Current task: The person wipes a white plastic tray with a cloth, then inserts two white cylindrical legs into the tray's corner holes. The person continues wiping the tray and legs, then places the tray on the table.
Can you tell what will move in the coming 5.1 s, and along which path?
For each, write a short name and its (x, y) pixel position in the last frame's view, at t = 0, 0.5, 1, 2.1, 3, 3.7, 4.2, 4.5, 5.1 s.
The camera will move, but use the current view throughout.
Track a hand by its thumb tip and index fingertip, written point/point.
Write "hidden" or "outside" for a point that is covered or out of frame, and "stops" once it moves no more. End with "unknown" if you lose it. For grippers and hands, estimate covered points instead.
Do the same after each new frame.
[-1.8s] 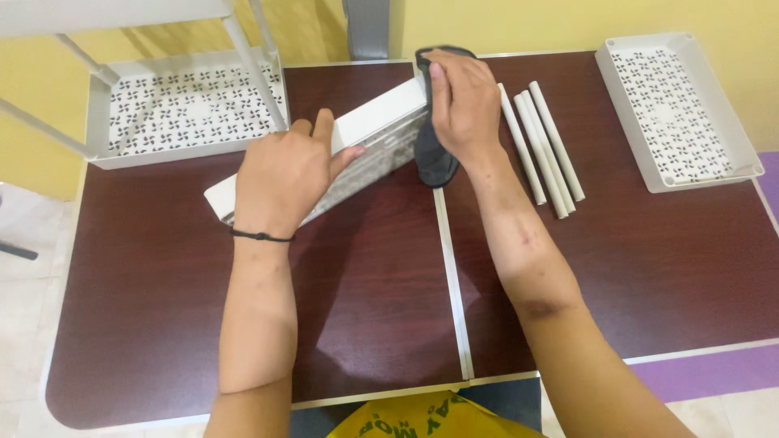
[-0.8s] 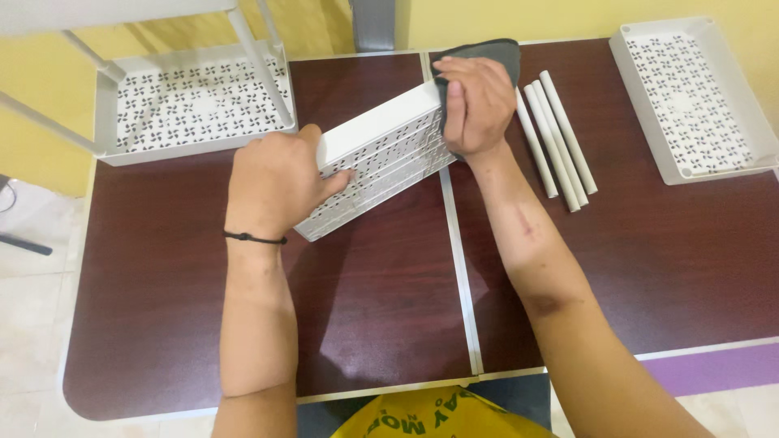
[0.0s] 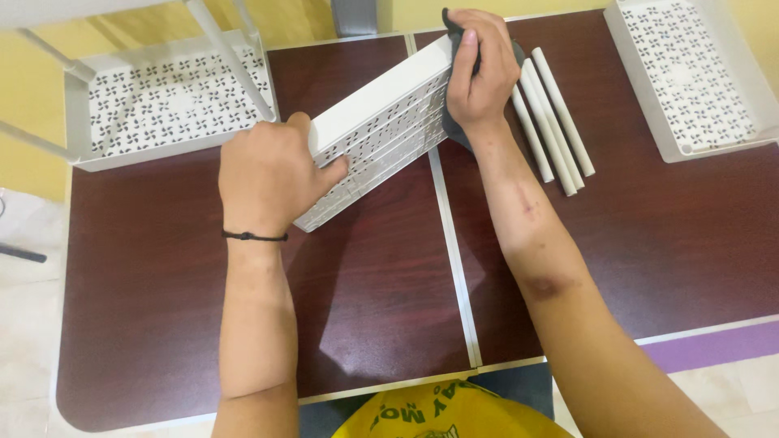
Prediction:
white perforated plastic tray: (377, 131) (387, 119) (420, 88) (406, 99) (421, 86) (391, 95) (361, 109) (368, 109) (372, 105)
yellow and grey cloth: (469, 85) (451, 82) (406, 118) (413, 87) (409, 107) (439, 131) (434, 116) (452, 66) (414, 125)
left hand: (345, 157)/(300, 153) (340, 171)/(310, 124) (319, 166)/(310, 150) (336, 165)/(322, 152) (339, 164)/(328, 140) (323, 159)/(281, 85) (300, 121)/(230, 23) (347, 138)/(288, 86) (343, 138)/(303, 100)
right hand: (473, 32)/(457, 18) (359, 109)/(356, 107) (311, 180)/(292, 146) (370, 97)/(353, 72) (321, 142)/(309, 109) (537, 28)/outside (484, 24)/outside (439, 49)/(430, 9) (433, 56)/outside

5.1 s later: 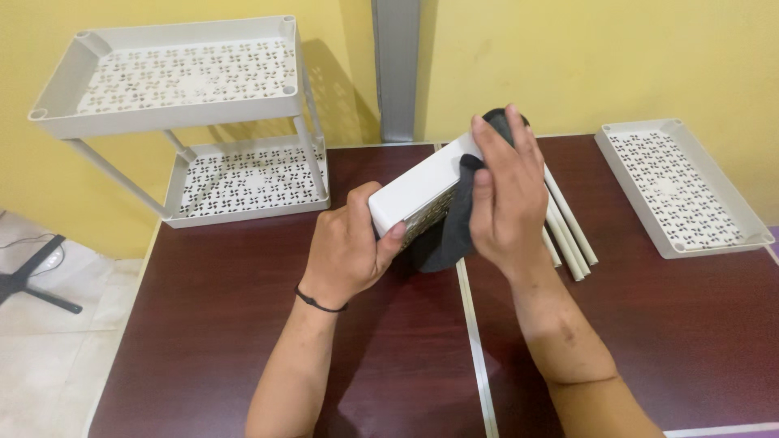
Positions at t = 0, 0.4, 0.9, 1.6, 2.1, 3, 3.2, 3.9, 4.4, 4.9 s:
white perforated plastic tray: (428, 197) (434, 193) (442, 201) (441, 211) (437, 211) (422, 205) (428, 216) (335, 250) (398, 226) (392, 228)
yellow and grey cloth: (460, 213) (442, 236) (427, 245) (440, 240) (442, 240) (435, 260) (453, 249) (429, 264) (452, 246) (473, 199)
left hand: (405, 218)/(379, 189) (409, 221)/(384, 192) (426, 229)/(398, 192) (427, 238)/(404, 198) (427, 243)/(405, 200) (422, 247)/(420, 211) (424, 253)/(403, 211) (449, 250)/(418, 178) (361, 243)/(336, 231) (374, 244)/(345, 232)
right hand: (478, 169)/(468, 134) (484, 159)/(473, 128) (463, 184)/(447, 166) (459, 181)/(441, 166) (443, 193)/(453, 187) (435, 216)/(445, 204) (473, 177)/(482, 171) (425, 226)/(413, 179) (474, 155)/(463, 168) (403, 213)/(394, 195)

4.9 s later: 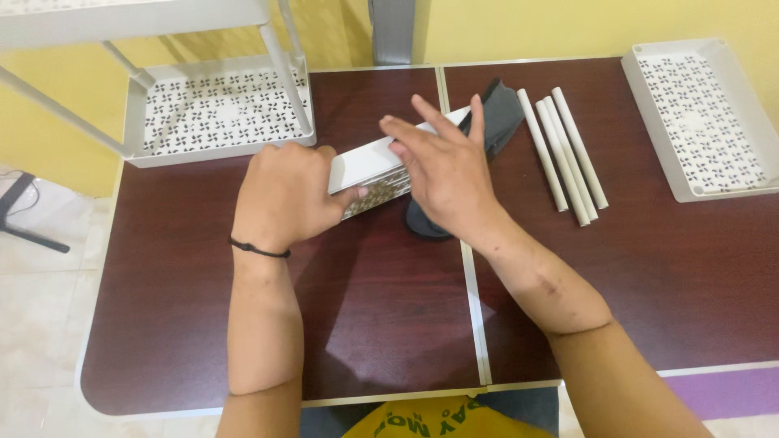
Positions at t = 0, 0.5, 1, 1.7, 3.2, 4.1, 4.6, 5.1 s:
white perforated plastic tray: (383, 170) (389, 162) (421, 164) (422, 161) (431, 165) stops
yellow and grey cloth: (487, 134) (457, 175) (486, 181) (594, 175) stops
white cylindrical leg: (572, 158) (572, 158) (572, 158) (572, 158) (559, 83) (541, 66) (538, 56) (549, 52)
left hand: (364, 191)/(328, 177) (367, 185)/(325, 177) (398, 199)/(355, 187) (406, 229)/(406, 213) (487, 192)/(465, 145) (479, 178)/(468, 148) stops
right hand: (397, 152)/(385, 129) (405, 129)/(426, 104) (513, 81)/(519, 80) (478, 169)/(487, 142) (558, 109)/(564, 97) (527, 87)/(535, 69) (517, 82)/(528, 74) (512, 88)/(526, 75)

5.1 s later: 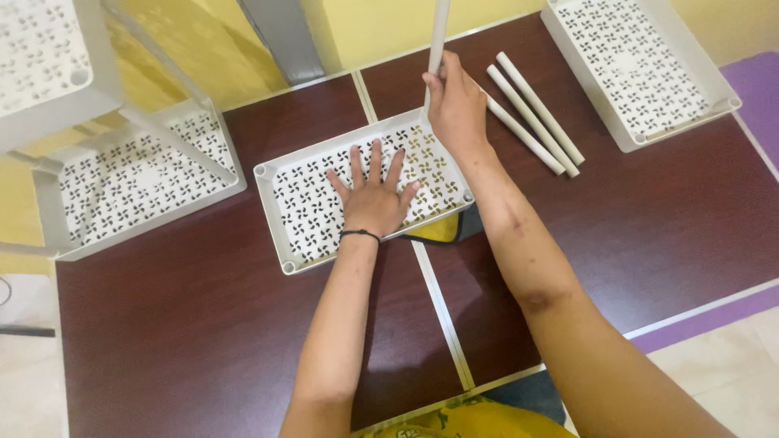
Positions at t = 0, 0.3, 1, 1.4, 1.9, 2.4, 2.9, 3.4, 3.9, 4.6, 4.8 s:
white perforated plastic tray: (363, 190) (363, 190) (363, 190) (363, 190) (363, 190) (363, 190) (363, 190) (363, 190) (363, 190) (348, 183) (351, 212)
white cylindrical leg: (437, 51) (445, 44) (429, 69) stops
white cylindrical leg: (520, 131) (520, 131) (493, 124) (528, 103) (517, 117) (500, 127) (496, 130) (498, 132) (490, 128) (460, 100) (444, 91)
left hand: (418, 185)/(400, 154) (418, 188)/(401, 154) (421, 185)/(402, 153) (435, 200)/(399, 148) (434, 193)/(394, 145) (433, 191)/(393, 143) (432, 191)/(393, 142) (433, 192)/(394, 144) (424, 190)/(389, 145) (319, 187)/(280, 138) (308, 185)/(289, 150)
right hand: (428, 80)/(438, 63) (428, 78)/(439, 60) (483, 125)/(493, 110) (506, 90)/(515, 88) (481, 105)/(505, 125) (463, 121)/(487, 138) (462, 128)/(480, 144) (461, 132)/(475, 149) (454, 130)/(469, 145) (443, 158)/(459, 153) (432, 140)/(450, 139)

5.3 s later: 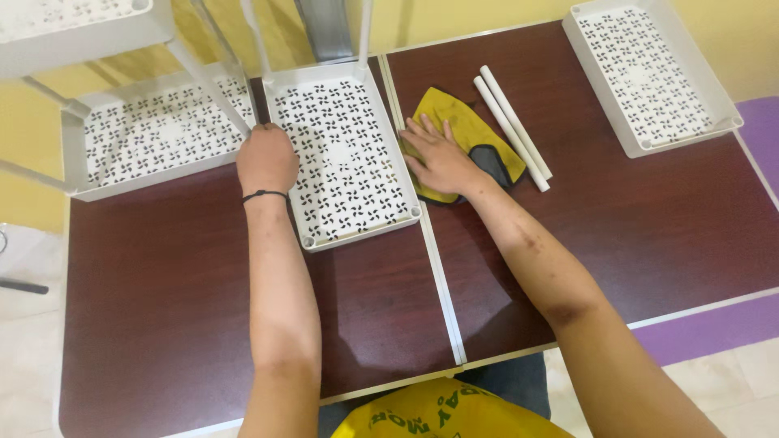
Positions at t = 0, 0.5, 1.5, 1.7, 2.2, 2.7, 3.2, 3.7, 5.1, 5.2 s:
white cylindrical leg: (511, 134) (511, 134) (565, 84) (500, 118) (437, 145) (425, 151) (415, 157) stops
white cylindrical leg: (516, 122) (516, 122) (516, 122) (516, 122) (516, 122) (516, 122) (516, 122) (516, 122) (534, 95) (572, 75)
left hand: (280, 149)/(273, 138) (306, 143)/(284, 136) (395, 175)/(378, 134) (383, 177)/(365, 133) (377, 170)/(357, 134) (376, 168)/(357, 133) (378, 169)/(358, 134) (374, 169)/(359, 130) (456, 239)/(443, 229) (407, 227)/(382, 226)
right hand: (407, 156)/(402, 125) (430, 128)/(438, 106) (552, 53)/(550, 76) (517, 72)/(518, 112) (420, 144)/(443, 165) (403, 156)/(430, 174) (389, 162)/(415, 178) (386, 149)/(403, 175) (529, 107)/(530, 101) (561, 91)/(564, 83)

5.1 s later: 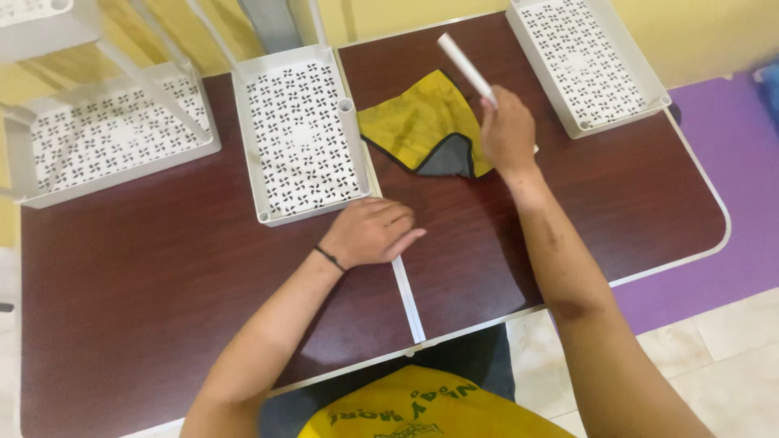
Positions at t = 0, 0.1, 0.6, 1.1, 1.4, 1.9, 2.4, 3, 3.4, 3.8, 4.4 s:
yellow and grey cloth: (428, 128) (428, 128) (428, 128) (428, 128) (428, 128) (428, 128) (428, 128) (428, 128) (465, 119) (497, 99) (419, 150)
white cylindrical leg: (484, 90) (517, 69) (296, 186) (250, 165) (247, 176) (222, 203) (217, 194) (212, 201) stops
left hand: (418, 235)/(404, 226) (368, 226)/(342, 225) (285, 244)/(258, 180) (283, 242)/(259, 189) (281, 242)/(257, 191) (278, 239)/(265, 199) (275, 238)/(268, 199) (260, 229)/(234, 178) (311, 244)/(284, 243) (371, 217)/(354, 212) (372, 191)/(342, 155)
right hand: (485, 101)/(487, 95) (513, 85)/(515, 77) (268, 206)/(308, 216) (237, 185)/(267, 200) (235, 201)/(265, 211) (221, 224)/(253, 225) (210, 207)/(216, 212) (405, 122)/(415, 101) (445, 119)/(444, 116) (531, 104)/(525, 99) (383, 156)/(377, 143)

